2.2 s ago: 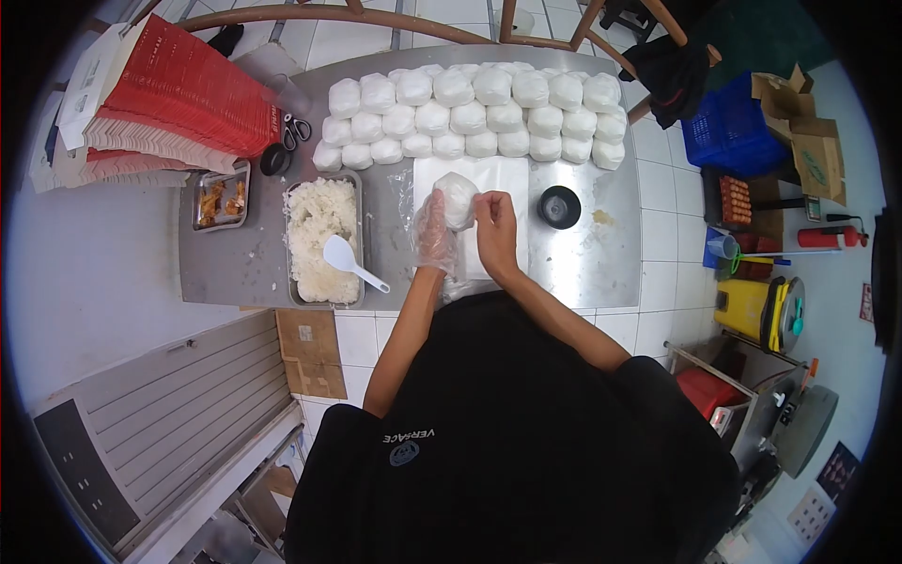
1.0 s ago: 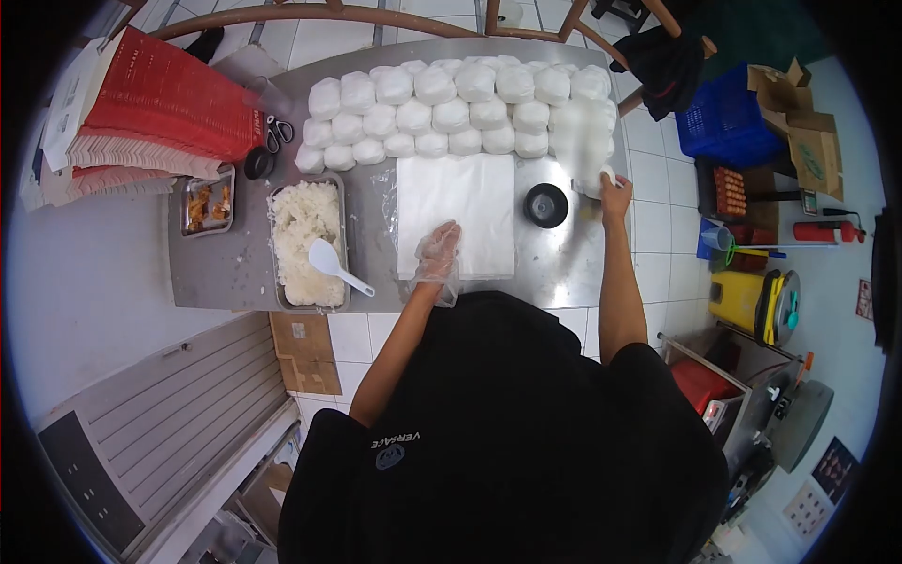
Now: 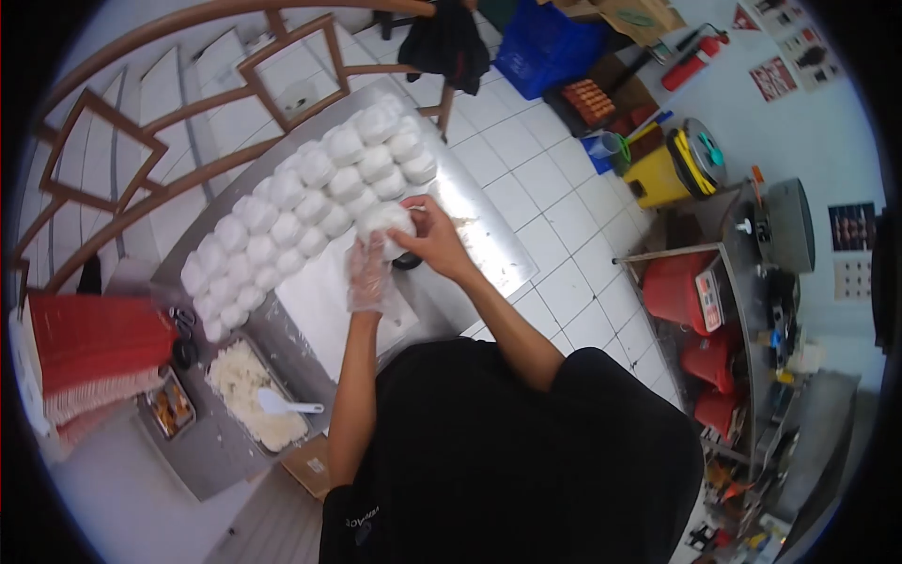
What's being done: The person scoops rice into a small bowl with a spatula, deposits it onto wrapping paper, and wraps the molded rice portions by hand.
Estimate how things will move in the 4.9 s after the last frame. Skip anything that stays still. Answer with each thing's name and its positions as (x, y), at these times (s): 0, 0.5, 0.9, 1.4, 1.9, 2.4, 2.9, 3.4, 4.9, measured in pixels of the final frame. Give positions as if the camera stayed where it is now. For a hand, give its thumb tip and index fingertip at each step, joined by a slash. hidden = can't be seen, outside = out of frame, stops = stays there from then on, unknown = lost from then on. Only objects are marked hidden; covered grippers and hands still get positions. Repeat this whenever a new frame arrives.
wrapped rice portion: (386, 227) (436, 197) (437, 190) (429, 198) stops
small black bowl: (406, 259) (406, 259) (406, 259) (308, 351) (251, 459) (241, 445) stops
white rice spatula: (280, 403) (280, 403) (280, 403) (280, 403) (272, 397) (265, 421) (263, 431) (260, 440) (269, 439)
left hand: (373, 233)/(378, 226) (376, 253)/(369, 245) (339, 322)/(338, 316) (338, 371)/(275, 358) (264, 451)/(239, 456) (241, 439)/(237, 441) (239, 449)/(236, 449) (242, 443)/(236, 449) (245, 447)/(245, 450)
right hand: (393, 233)/(400, 206) (437, 188)/(447, 181) (439, 182)/(455, 171) (320, 330)/(321, 325) (287, 402)/(293, 384) (268, 415)/(269, 406) (264, 431)/(268, 421) (259, 439)/(266, 432) (271, 437)/(270, 430)

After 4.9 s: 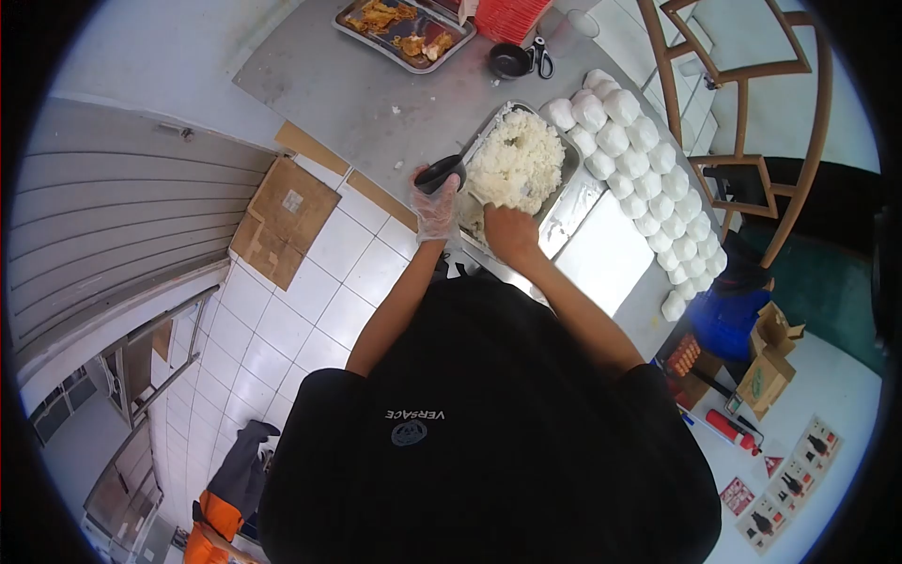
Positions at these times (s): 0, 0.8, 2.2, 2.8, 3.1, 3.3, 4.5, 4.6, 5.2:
small black bowl: (440, 175) (436, 174) (429, 185) (477, 202) (476, 193) (475, 193) (478, 180) (484, 177) (491, 189)
white rice spatula: (483, 217) (480, 210) (507, 164) (533, 182) (502, 190) (493, 198) (537, 178) (521, 187) (495, 196)
left hand: (454, 179)/(426, 168) (451, 175)/(426, 164) (451, 199)/(417, 167) (471, 194)/(479, 182) (467, 187)/(477, 174) (461, 201)/(483, 170) (490, 204)/(470, 155) (497, 201)/(475, 153) (497, 221)/(494, 166)
right hand: (491, 221)/(494, 216) (497, 217)/(498, 217) (531, 170)/(532, 173) (544, 192)/(545, 191) (515, 200)/(516, 194) (503, 227)/(501, 210) (561, 195)/(558, 189) (545, 208)/(539, 198) (515, 224)/(513, 215)

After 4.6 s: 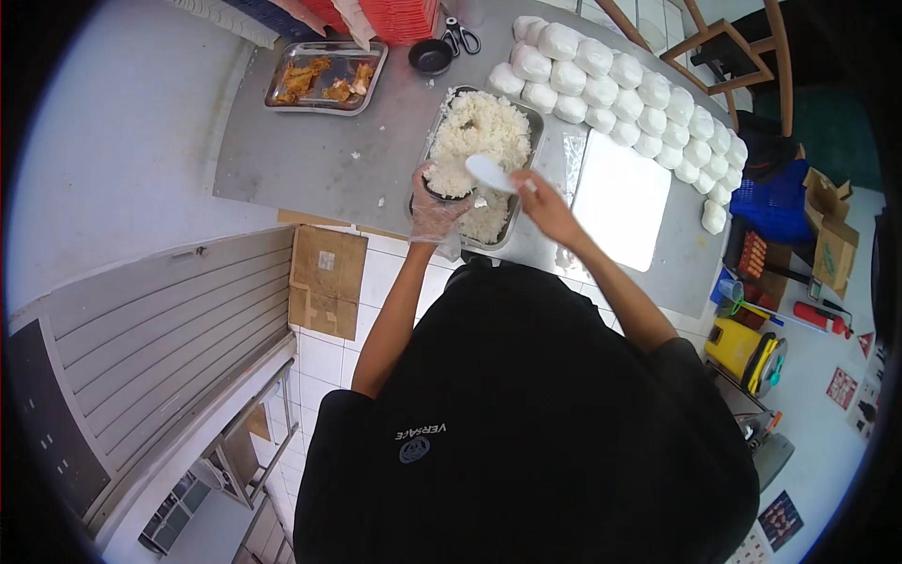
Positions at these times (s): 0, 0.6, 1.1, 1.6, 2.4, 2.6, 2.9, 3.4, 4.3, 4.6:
small black bowl: (448, 183) (455, 194) (456, 192) (459, 199) (446, 200) (445, 199) (444, 199) (438, 199) (628, 205) (627, 205)
white rice spatula: (492, 173) (463, 198) (469, 181) (466, 195) (461, 190) (457, 193) (465, 176) (461, 194) (489, 209) (489, 209)
molded rice portion: (450, 178) (461, 181) (455, 192) (460, 199) (449, 200) (447, 203) (449, 198) (446, 197) hidden hidden
left hand: (475, 198)/(433, 163) (480, 218)/(453, 168) (474, 219)/(445, 156) (466, 228)/(443, 163) (465, 222)/(438, 166) (457, 225)/(435, 162) (465, 226)/(437, 170) (467, 220)/(428, 176) (615, 265)/(601, 217) (594, 240)/(577, 215)
right hand: (519, 185)/(513, 176) (487, 218)/(486, 209) (491, 200)/(490, 198) (489, 208)/(490, 207) (492, 196)/(491, 201) (480, 200)/(481, 204) (494, 186)/(493, 188) (491, 203)/(491, 209) (638, 212)/(656, 193) (632, 221)/(648, 194)

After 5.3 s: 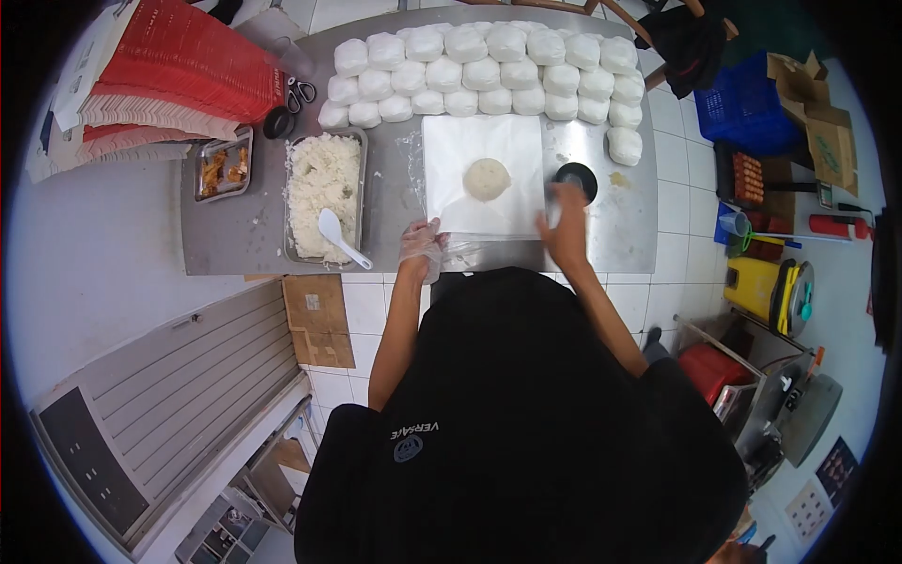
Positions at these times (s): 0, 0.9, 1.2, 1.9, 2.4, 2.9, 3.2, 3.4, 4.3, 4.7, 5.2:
left hand: (435, 217)/(431, 221) (422, 229)/(414, 226) (468, 223)/(463, 213) (448, 182)/(436, 175) (445, 175)/(423, 172) (485, 204)/(477, 174) (481, 204)/(475, 190) (480, 238)/(474, 234) (455, 183)/(447, 172) (479, 196)/(486, 181) (476, 185)/(481, 178)
right hand: (541, 215)/(554, 185) (519, 232)/(517, 229) (511, 216)/(511, 210) (520, 173)/(523, 182) (521, 174)/(530, 190) (524, 169)/(528, 178) (521, 177)/(522, 179) (519, 174)/(517, 175) (524, 174)/(524, 180) (525, 153)/(526, 168) (495, 151)/(505, 132)

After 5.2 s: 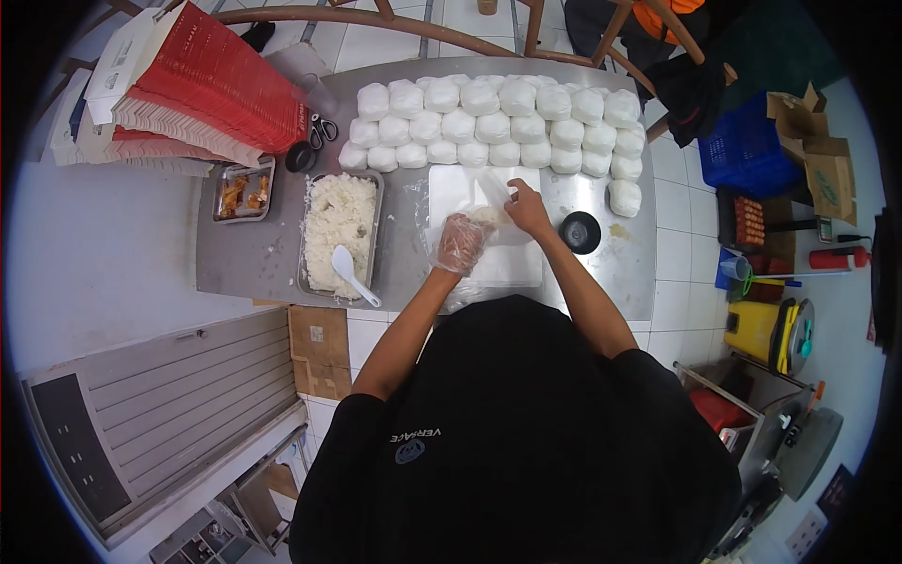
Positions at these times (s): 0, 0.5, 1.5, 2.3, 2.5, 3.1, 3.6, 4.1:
left hand: (482, 235)/(488, 228) (491, 233)/(485, 229) (473, 247)/(486, 237) (469, 224)/(465, 224) (463, 215)/(457, 216) (469, 230)/(462, 229) (490, 214)/(472, 208) (481, 199)/(496, 200)
right hand: (502, 203)/(512, 185) (520, 203)/(530, 190) (511, 258)/(507, 248) (514, 226)/(518, 218) (513, 220)/(520, 209) (516, 238)/(512, 216) (512, 238)/(518, 210) (525, 208)/(517, 205)

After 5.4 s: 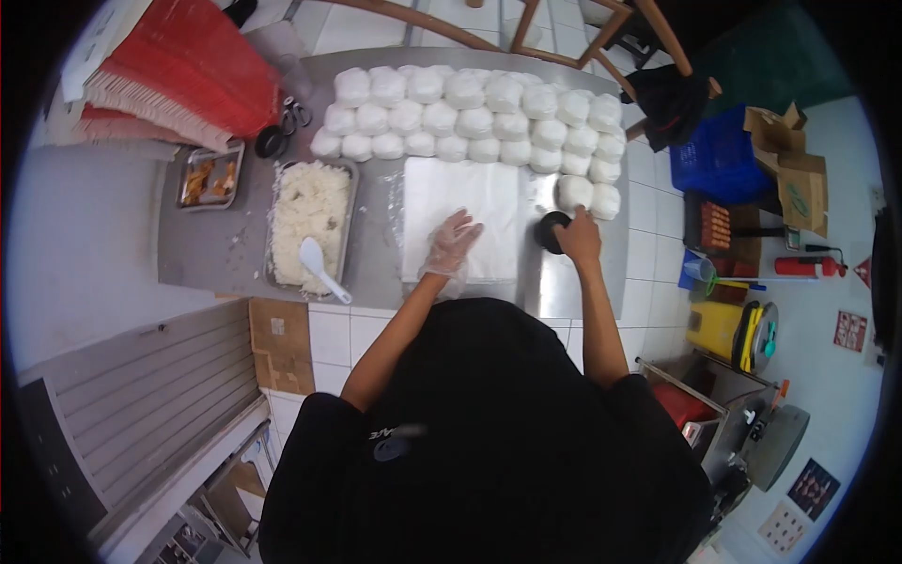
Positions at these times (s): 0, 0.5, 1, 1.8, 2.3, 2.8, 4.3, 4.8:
small black bowl: (554, 231) (343, 243) (248, 266) (248, 262) (249, 266) (253, 261) (298, 253) (277, 255)
white rice spatula: (317, 264) (317, 264) (312, 230) (298, 256) (321, 228) (310, 266) (296, 242) (298, 247)
left hand: (480, 228)/(464, 210) (366, 262)/(320, 227) (244, 263)/(239, 267) (247, 258)/(240, 264) (244, 266)/(243, 268) (250, 257)/(246, 264) (310, 263)/(282, 233) (298, 263)/(261, 240)
right hand: (562, 227)/(576, 213) (370, 222)/(370, 231) (321, 248)/(319, 230) (295, 256)/(291, 247) (321, 229)/(318, 226) (296, 263)/(309, 267) (313, 263)/(301, 245) (304, 260)/(311, 259)

